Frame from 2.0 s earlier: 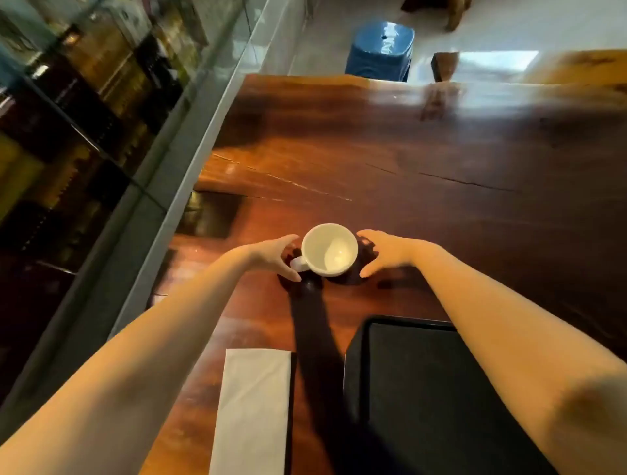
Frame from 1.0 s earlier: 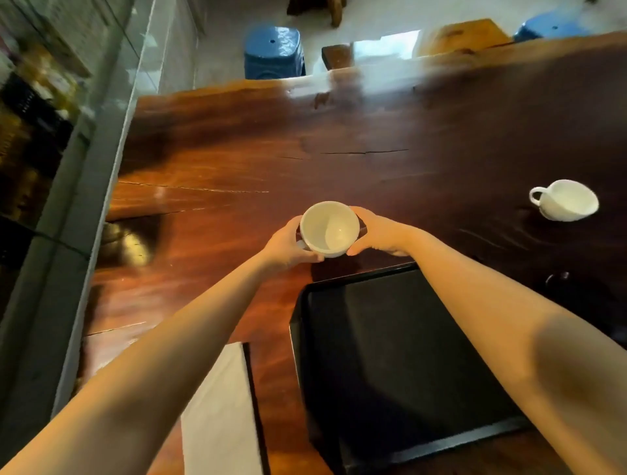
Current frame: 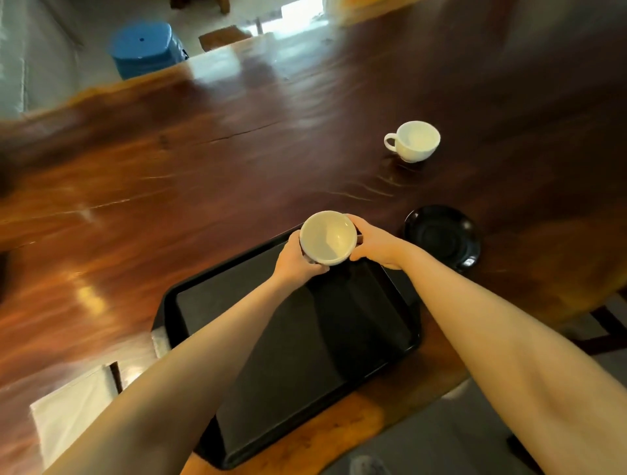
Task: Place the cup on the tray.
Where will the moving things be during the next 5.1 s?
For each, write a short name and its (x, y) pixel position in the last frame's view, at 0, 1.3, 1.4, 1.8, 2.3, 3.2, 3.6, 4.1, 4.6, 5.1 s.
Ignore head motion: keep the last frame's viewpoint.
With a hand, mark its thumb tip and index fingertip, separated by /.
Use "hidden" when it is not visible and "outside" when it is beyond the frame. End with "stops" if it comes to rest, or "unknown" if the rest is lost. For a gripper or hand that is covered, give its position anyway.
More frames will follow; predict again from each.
smaller white cup: (416, 141) (416, 141) (416, 141) (416, 141) (416, 141) (415, 128) (414, 89) (342, 71) (182, 198) (203, 293)
right hand: (353, 262)/(337, 219) (465, 99)/(455, 71) (475, 99)/(463, 72) (466, 120)/(451, 105) (435, 156)/(418, 130) (432, 145)/(417, 117) (434, 112)/(417, 73) (371, 105)/(348, 45) (231, 215)/(180, 174) (238, 293)/(202, 275)

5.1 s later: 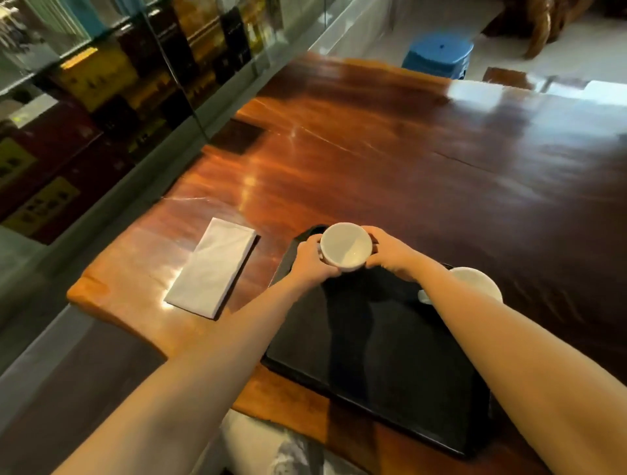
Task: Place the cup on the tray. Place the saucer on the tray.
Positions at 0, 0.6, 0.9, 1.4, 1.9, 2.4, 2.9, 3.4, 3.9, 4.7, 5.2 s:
black saucer: (581, 407) (581, 407) (581, 407) (581, 407) (581, 407) (581, 407) (581, 407) (587, 410) outside (540, 204) (328, 232)
left hand: (343, 273)/(326, 241) (341, 281)/(328, 251) (330, 266)/(315, 228) (372, 172)/(358, 167) (528, 144)/(498, 140) outside (625, 399)/(587, 371) (544, 376)/(548, 350) (572, 365)/(584, 335) (481, 201)/(479, 166) (290, 250)/(287, 219)
right hand: (366, 268)/(354, 234) (365, 278)/(355, 243) (370, 267)/(367, 234) (435, 186)/(430, 174) (605, 182)/(594, 177) outside outside outside outside (617, 228)/(589, 194) (379, 230)/(360, 210)

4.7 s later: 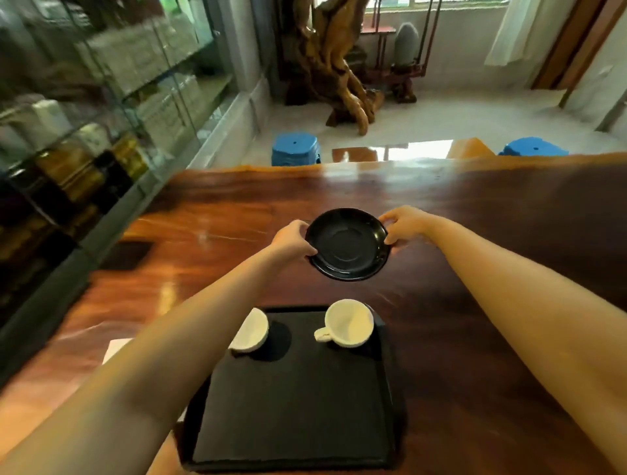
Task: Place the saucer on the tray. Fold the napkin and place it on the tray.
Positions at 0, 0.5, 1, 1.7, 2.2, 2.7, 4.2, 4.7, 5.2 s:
black saucer: (347, 244) (218, 313) (232, 392) (243, 396) stops
left hand: (315, 253)/(309, 230) (187, 341)/(179, 314) (202, 416)/(191, 393) (211, 409)/(199, 390) (185, 365)/(182, 370) (83, 361)/(82, 344) (91, 447)/(100, 398) (104, 387)/(120, 368) (78, 455)/(104, 400)
right hand: (390, 245)/(373, 229) (259, 296)/(243, 285) (272, 371)/(256, 359) (275, 375)/(268, 364) (263, 338)/(264, 340) (159, 320)/(161, 318) (111, 419)/(118, 380) (110, 403)/(142, 380) (96, 466)/(133, 410)

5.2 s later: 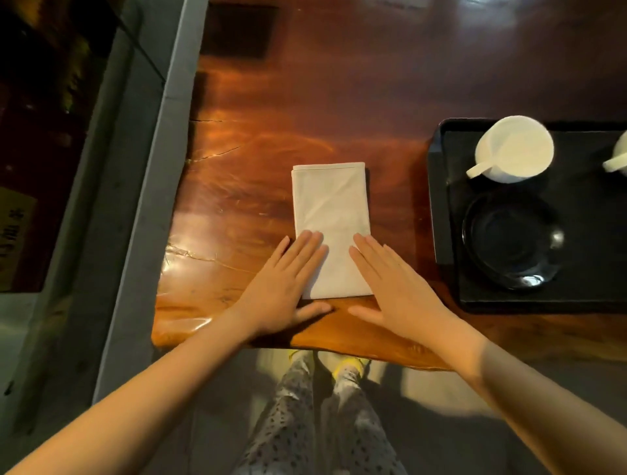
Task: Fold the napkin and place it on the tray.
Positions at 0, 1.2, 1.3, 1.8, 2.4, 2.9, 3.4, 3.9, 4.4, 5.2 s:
white cloth napkin: (333, 230) (333, 206) (329, 205) (327, 200) (324, 201) (330, 200) (349, 210) (343, 213) (354, 215) (366, 210)
left hand: (335, 297)/(327, 237) (304, 206)/(305, 220) (299, 200)/(299, 212) (301, 186)/(296, 195) (315, 187)/(303, 163) (317, 186)/(307, 162) (323, 200)/(320, 181) (326, 201)/(328, 173) (329, 199)/(325, 169) (362, 179)/(344, 179)
right hand: (347, 305)/(354, 249) (362, 195)/(362, 199) (355, 188)/(357, 189) (353, 182)/(361, 179) (320, 191)/(327, 157) (334, 217)/(343, 167) (364, 193)/(343, 154) (335, 214)/(347, 180) (360, 228)/(384, 195) (387, 192)/(390, 186)

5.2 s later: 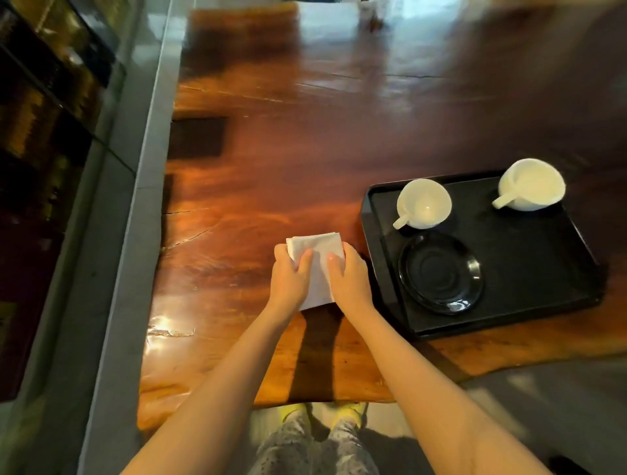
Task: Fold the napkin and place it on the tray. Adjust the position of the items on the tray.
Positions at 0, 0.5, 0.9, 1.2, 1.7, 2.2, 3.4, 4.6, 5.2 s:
white cloth napkin: (317, 269) (329, 245) (435, 237) (555, 252) (555, 260) (543, 256) (549, 253) stops
left hand: (309, 247)/(295, 247) (292, 210)/(300, 220) (396, 192)/(394, 200) (516, 207)/(505, 222) (537, 264)/(524, 243) (530, 266)/(499, 241) (511, 241)/(489, 219) (446, 243)/(420, 217) (408, 219)/(403, 192)
right hand: (332, 252)/(336, 246) (354, 215)/(352, 233) (471, 202)/(457, 223) (591, 218)/(568, 243) (577, 248)/(559, 243) (553, 262)/(547, 243) (549, 228)/(547, 211) (506, 245)/(495, 220) (435, 225)/(439, 198)

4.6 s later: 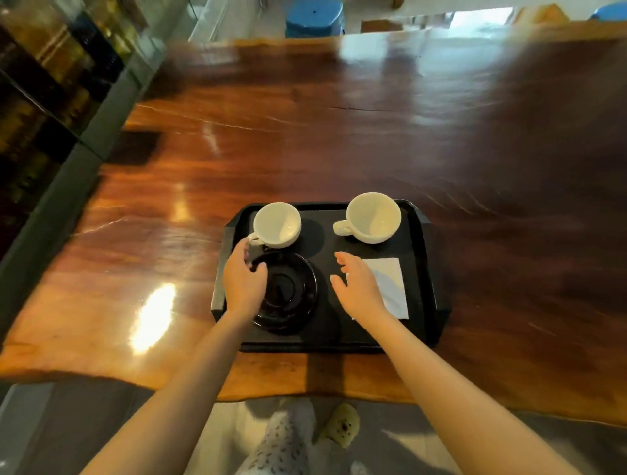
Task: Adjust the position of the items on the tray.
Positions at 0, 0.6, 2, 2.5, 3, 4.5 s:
smaller white cup: (276, 225) (281, 223) (293, 225) stops
left hand: (264, 262)/(248, 235) (263, 237)/(269, 212) (263, 272)/(267, 254) (351, 253)/(346, 219) (349, 253)/(346, 222) (266, 316)/(253, 283)
right hand: (332, 273)/(336, 249) (281, 245)/(299, 222) (344, 265)/(354, 247) (365, 241)/(397, 221) (364, 239)/(397, 218) (356, 306)/(375, 277)

